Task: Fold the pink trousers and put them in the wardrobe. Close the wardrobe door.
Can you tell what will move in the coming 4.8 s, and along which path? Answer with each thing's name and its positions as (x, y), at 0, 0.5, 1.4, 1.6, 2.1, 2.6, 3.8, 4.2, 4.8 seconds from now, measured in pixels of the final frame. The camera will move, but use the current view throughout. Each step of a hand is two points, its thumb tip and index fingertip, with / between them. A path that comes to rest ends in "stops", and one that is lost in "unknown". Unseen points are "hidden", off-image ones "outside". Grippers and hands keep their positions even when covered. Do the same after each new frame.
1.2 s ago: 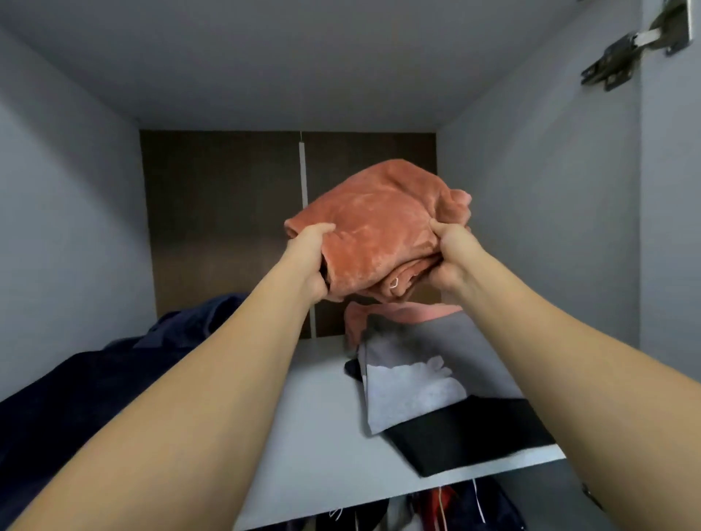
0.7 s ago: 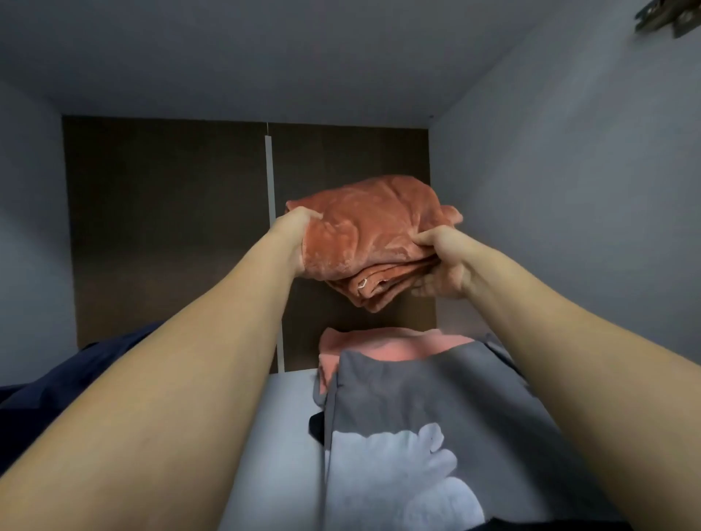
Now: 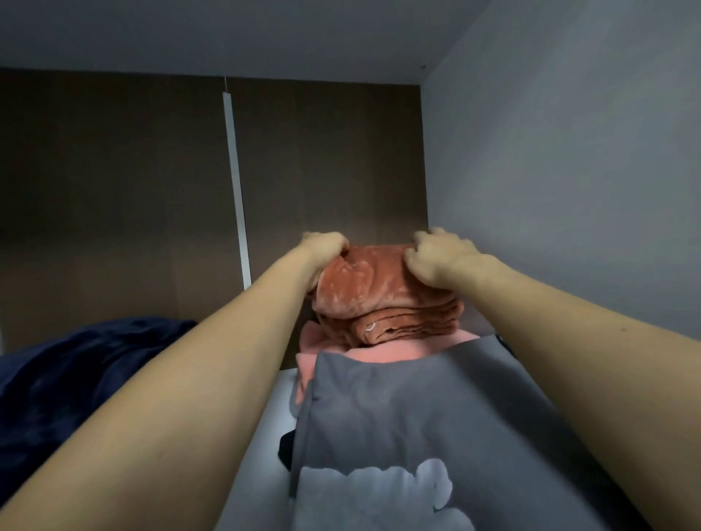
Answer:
folded pink fleece trousers: (383, 293) (385, 310) (489, 325) stops
left hand: (347, 250)/(331, 251) (366, 296)/(348, 291) (221, 274)/(210, 243) outside unknown
right hand: (408, 246)/(420, 237) (417, 288)/(420, 290) (311, 262)/(333, 212) (176, 296)/(220, 219) unknown

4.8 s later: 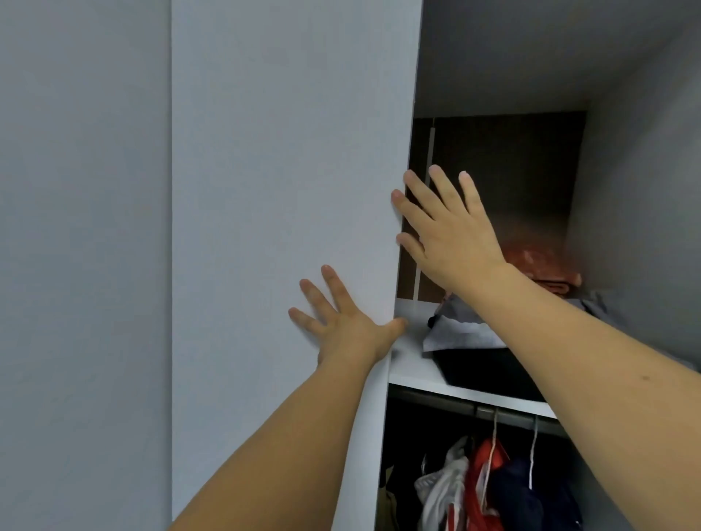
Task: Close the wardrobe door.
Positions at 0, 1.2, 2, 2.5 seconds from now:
white wardrobe door: (285, 268) (252, 398) stops
white wardrobe door with black handle: hidden hidden (628, 327) (588, 290)

